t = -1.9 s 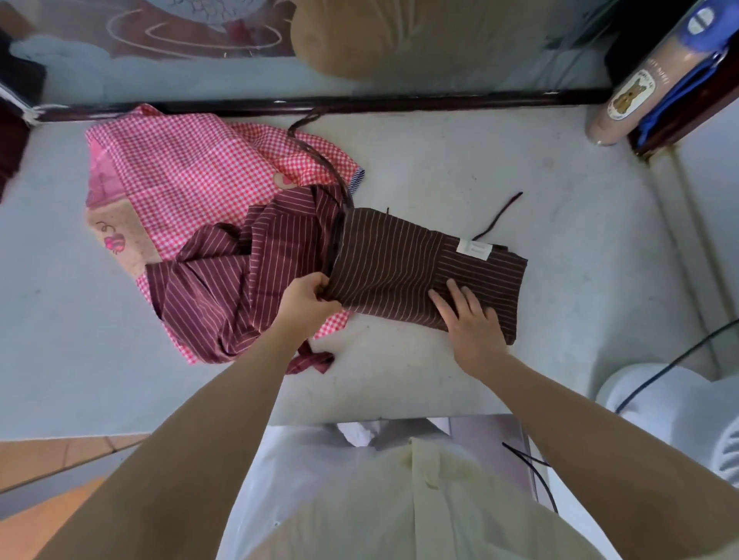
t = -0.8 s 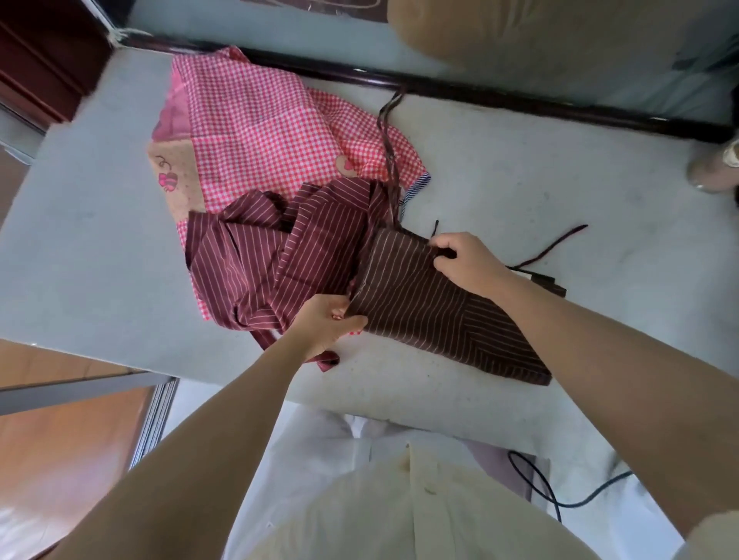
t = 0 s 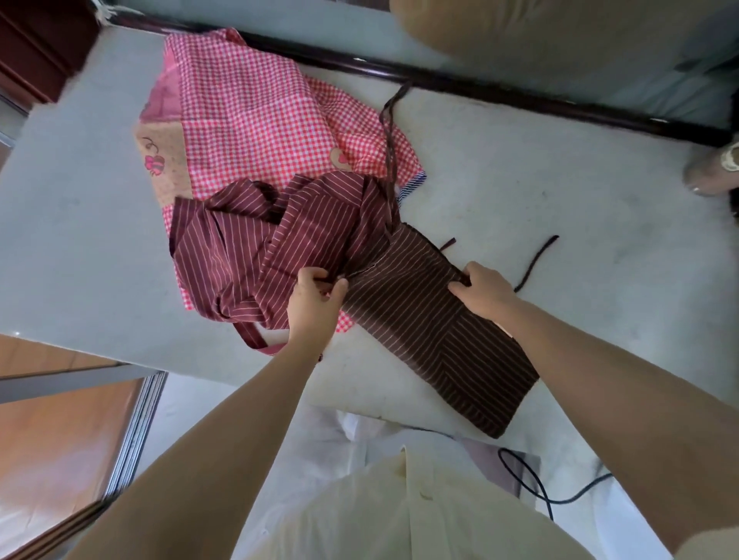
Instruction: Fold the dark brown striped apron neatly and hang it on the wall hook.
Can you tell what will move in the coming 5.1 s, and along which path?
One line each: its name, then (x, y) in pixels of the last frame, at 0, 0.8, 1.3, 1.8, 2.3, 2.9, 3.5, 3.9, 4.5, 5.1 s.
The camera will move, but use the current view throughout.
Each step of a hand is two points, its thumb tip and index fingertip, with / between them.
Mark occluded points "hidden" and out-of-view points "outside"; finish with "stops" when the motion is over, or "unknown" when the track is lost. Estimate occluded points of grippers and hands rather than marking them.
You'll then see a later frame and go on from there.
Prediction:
dark brown striped apron: (439, 327) (427, 342) (509, 180) (457, 263) (453, 260) (455, 240) (435, 234) (447, 237) (473, 240) (383, 326)
left hand: (343, 278)/(326, 274) (397, 327)/(391, 320) (463, 171)/(474, 153) (419, 273)/(417, 282) (408, 259)/(397, 246) (422, 274)/(431, 252) (409, 208)/(398, 210) (453, 231)/(428, 206) (488, 229)/(471, 216) (379, 309)/(388, 316)
right hand: (448, 281)/(462, 278) (447, 330)/(441, 332) (556, 174)/(551, 164) (478, 316)/(475, 314) (495, 265)/(495, 270) (452, 274)/(466, 248) (473, 218)/(481, 224) (468, 222)/(481, 225) (496, 218)/(496, 214) (452, 295)/(422, 277)

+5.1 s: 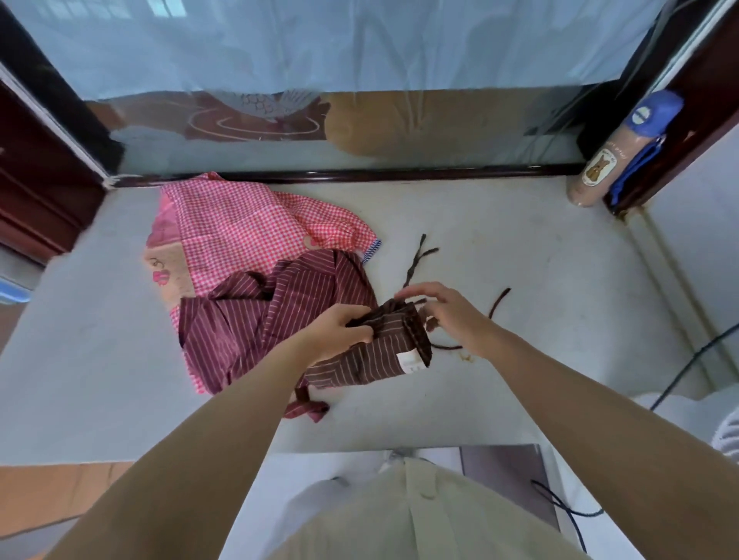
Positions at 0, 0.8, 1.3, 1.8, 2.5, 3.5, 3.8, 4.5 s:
dark brown striped apron: (379, 348) (311, 460) (315, 393) (343, 378) (360, 325) (335, 345) (322, 381) (302, 348)
left hand: (372, 335)/(380, 337) (313, 441)/(313, 451) (301, 379)/(312, 366) (304, 363)/(315, 365) (357, 395)/(366, 412) (322, 337)/(319, 340) (316, 361)/(311, 362) (284, 345)/(293, 340)
right hand: (424, 309)/(398, 301) (356, 375)/(355, 383) (356, 377)/(341, 387) (352, 369)/(346, 363) (366, 331)/(370, 337) (363, 361)/(361, 374) (348, 382)/(357, 389) (393, 374)/(396, 375)

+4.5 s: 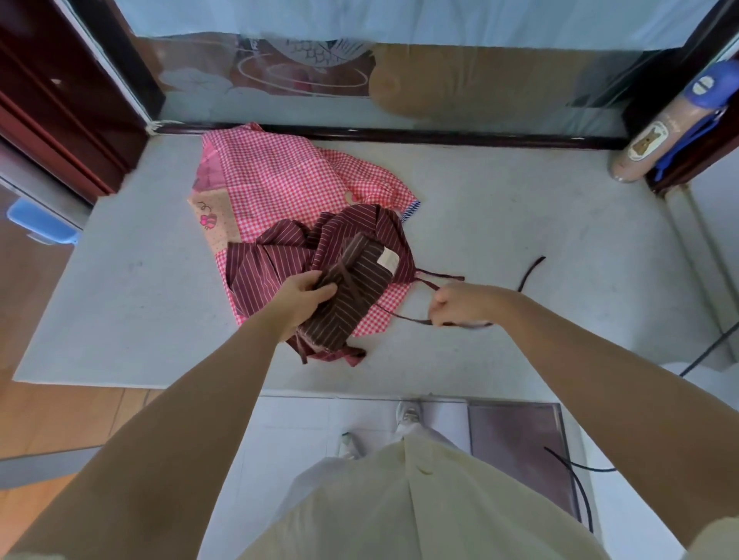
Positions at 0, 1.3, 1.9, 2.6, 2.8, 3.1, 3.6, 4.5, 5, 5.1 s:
dark brown striped apron: (350, 292) (353, 288) (403, 268) (418, 256) (418, 255) (412, 251) (433, 297) (395, 261) (414, 294) (411, 296)
left hand: (335, 287)/(342, 285) (341, 287)/(344, 289) (383, 279)/(384, 272) (396, 271)/(400, 259) (405, 251)/(400, 251) (399, 253)/(397, 253) (410, 298)/(424, 297) (385, 264)/(376, 276) (395, 307)/(397, 315) (386, 308)/(387, 319)
right hand: (436, 322)/(436, 325) (370, 297)/(375, 319) (412, 271)/(413, 265) (434, 267)/(435, 257) (428, 254)/(422, 245) (430, 251)/(427, 263) (423, 213)/(422, 228) (400, 256)/(414, 259) (404, 301)/(422, 282) (402, 302)/(420, 283)

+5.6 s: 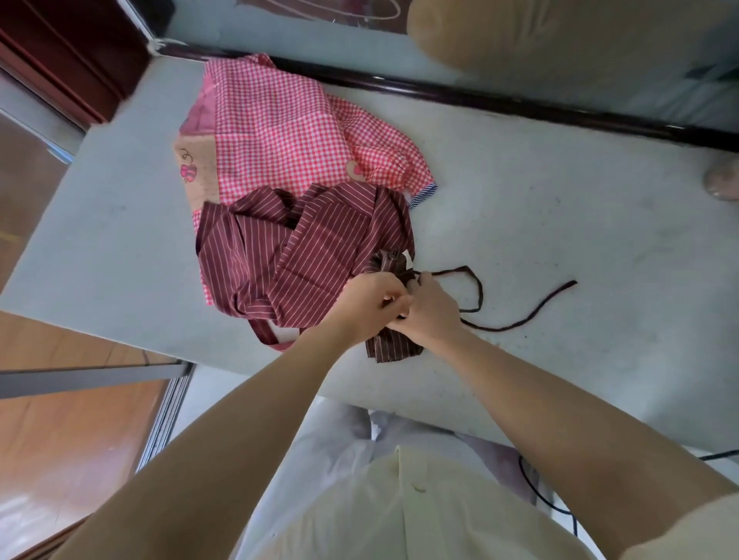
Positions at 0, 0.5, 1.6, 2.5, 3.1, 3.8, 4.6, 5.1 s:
left hand: (410, 295)/(405, 310) (400, 300)/(405, 283) (383, 295)/(381, 265) (395, 299)/(388, 294) (390, 290)/(377, 308) (382, 291)/(383, 300) (392, 278)/(392, 281) (398, 286)/(395, 287)
right hand: (381, 310)/(404, 291) (410, 288)/(412, 296) (399, 287)/(407, 282) (398, 287)/(396, 294) (406, 287)/(400, 296) (402, 295)/(398, 305) (407, 299)/(412, 306) (409, 289)/(395, 273)

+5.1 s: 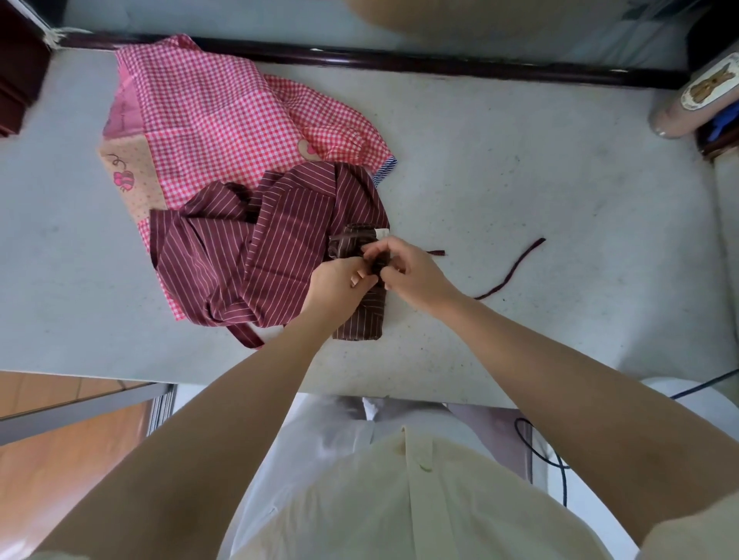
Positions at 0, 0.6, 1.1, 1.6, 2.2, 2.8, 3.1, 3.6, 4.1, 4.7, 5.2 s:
dark brown striped apron: (365, 286) (361, 285) (361, 285) (360, 285) (357, 282) (362, 286) (360, 283) (365, 282) (370, 280) (423, 235) (675, 183)
left hand: (372, 271)/(369, 272) (364, 263)/(360, 270) (352, 281)/(365, 273) (346, 276)/(347, 261) (334, 274)/(334, 264) (347, 290)/(342, 275) (331, 277)/(334, 279) (333, 277)/(325, 292) (370, 262)/(362, 263) (425, 177)/(421, 215) (731, 104)/(704, 97)
right hand: (383, 273)/(366, 258) (360, 278)/(363, 276) (366, 277)/(362, 283) (366, 269)/(363, 284) (388, 267)/(382, 287) (381, 274)/(379, 290) (388, 274)/(395, 284) (393, 272)/(399, 280) (377, 283)/(379, 262) (418, 249)/(422, 230) (659, 212)/(695, 175)

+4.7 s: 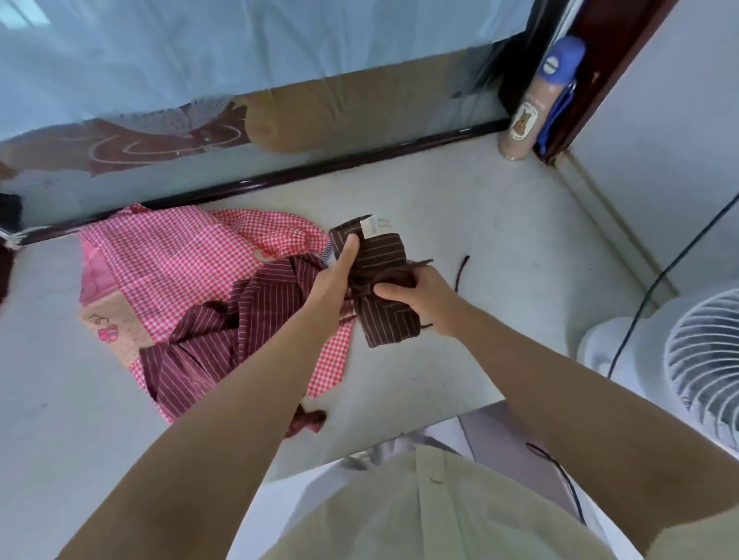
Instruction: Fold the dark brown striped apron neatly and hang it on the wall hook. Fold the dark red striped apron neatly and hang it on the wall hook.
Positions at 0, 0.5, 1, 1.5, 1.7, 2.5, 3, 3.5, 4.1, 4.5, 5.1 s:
dark brown striped apron: (375, 281) (519, 189) outside hidden hidden hidden hidden hidden hidden hidden hidden
left hand: (360, 240)/(369, 268) (509, 145)/(500, 143) outside unknown
right hand: (375, 292)/(374, 278) (508, 211)/(518, 184) outside unknown

